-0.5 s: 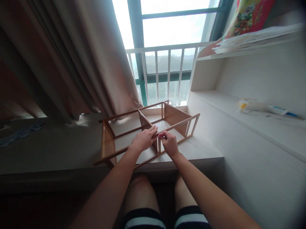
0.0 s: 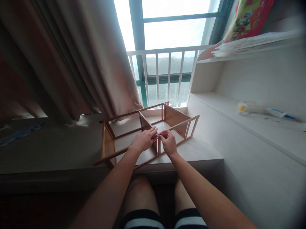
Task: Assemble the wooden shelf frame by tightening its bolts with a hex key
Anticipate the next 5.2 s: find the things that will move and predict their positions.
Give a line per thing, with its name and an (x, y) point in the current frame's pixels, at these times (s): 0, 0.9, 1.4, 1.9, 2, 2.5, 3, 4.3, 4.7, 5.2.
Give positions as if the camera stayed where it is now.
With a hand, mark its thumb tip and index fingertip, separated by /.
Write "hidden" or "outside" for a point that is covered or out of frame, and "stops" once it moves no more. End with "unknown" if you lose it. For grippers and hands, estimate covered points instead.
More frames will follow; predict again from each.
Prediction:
small metal hex key: hidden hidden hidden hidden hidden (168, 147) (163, 142) stops
right hand: (158, 135)/(160, 135) (159, 137)/(160, 138) (165, 141)/(163, 146) unknown

